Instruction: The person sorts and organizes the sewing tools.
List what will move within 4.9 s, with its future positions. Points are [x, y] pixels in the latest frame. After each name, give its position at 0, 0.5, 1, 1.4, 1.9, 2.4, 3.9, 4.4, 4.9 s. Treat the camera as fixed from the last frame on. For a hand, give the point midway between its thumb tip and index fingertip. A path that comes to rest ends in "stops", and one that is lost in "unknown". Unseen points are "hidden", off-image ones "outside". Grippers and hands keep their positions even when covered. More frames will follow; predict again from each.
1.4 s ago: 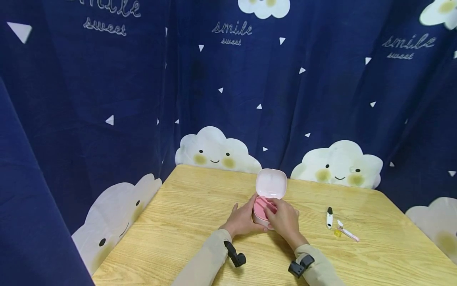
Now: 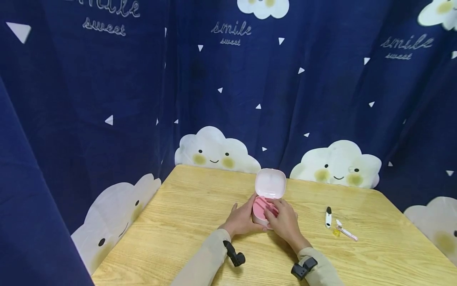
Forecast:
pale pink seam ripper: [348, 234] [348, 234] [348, 234] [348, 234] [348, 234] [345, 232] [341, 226] [338, 218] [324, 214]
right hand: [268, 204] [281, 198] [310, 194] [337, 200] [351, 215] [343, 229] [341, 221] [337, 216] [323, 214]

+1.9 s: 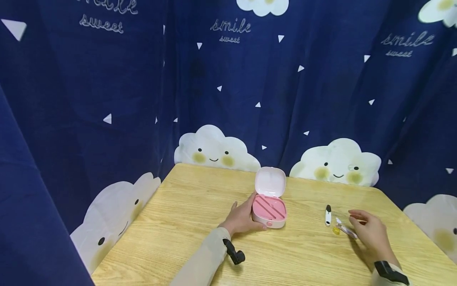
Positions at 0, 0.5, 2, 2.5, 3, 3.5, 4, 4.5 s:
pale pink seam ripper: [347, 231] [345, 230] [341, 225] [338, 216] [324, 213] [314, 213] [297, 211] [277, 212]
right hand: [351, 213] [343, 227] [341, 219] [337, 215] [323, 213] [312, 211] [295, 209] [278, 211]

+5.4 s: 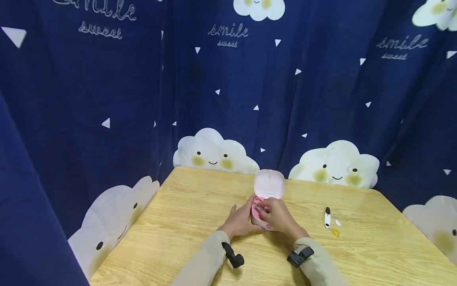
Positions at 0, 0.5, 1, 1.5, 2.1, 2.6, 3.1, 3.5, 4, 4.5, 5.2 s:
right hand: [259, 210] [260, 211] [260, 210] [260, 210] [259, 209] [260, 209] [267, 206] [277, 207] [290, 208] [313, 214] [334, 227]

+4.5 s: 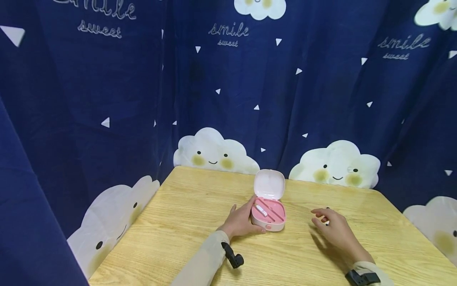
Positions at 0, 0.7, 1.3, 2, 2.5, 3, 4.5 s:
yellow thimble: [336, 232] [336, 232] [334, 232] [334, 230] [333, 226] [327, 221] [288, 212]
right hand: [313, 215] [334, 227] [334, 230] [334, 229] [332, 224] [325, 220] [285, 210]

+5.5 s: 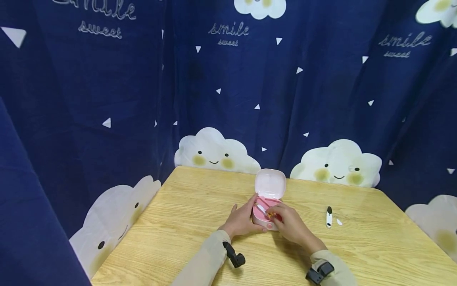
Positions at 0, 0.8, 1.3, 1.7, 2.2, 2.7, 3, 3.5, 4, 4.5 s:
right hand: [271, 216] [269, 216] [270, 217] [270, 216] [270, 217] [270, 217] [269, 217] [271, 212] [285, 203] [307, 198]

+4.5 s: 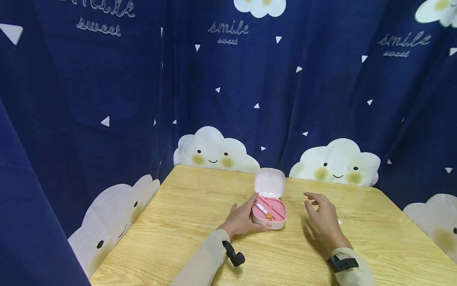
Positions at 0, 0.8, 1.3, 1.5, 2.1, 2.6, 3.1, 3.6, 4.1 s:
white thread snips with black cap: [329, 215] [329, 214] [328, 214] [327, 213] [326, 213] [324, 208] [319, 203] [310, 198] [294, 196]
right hand: [307, 197] [327, 210] [328, 216] [328, 216] [329, 215] [329, 212] [325, 208] [316, 203] [299, 200]

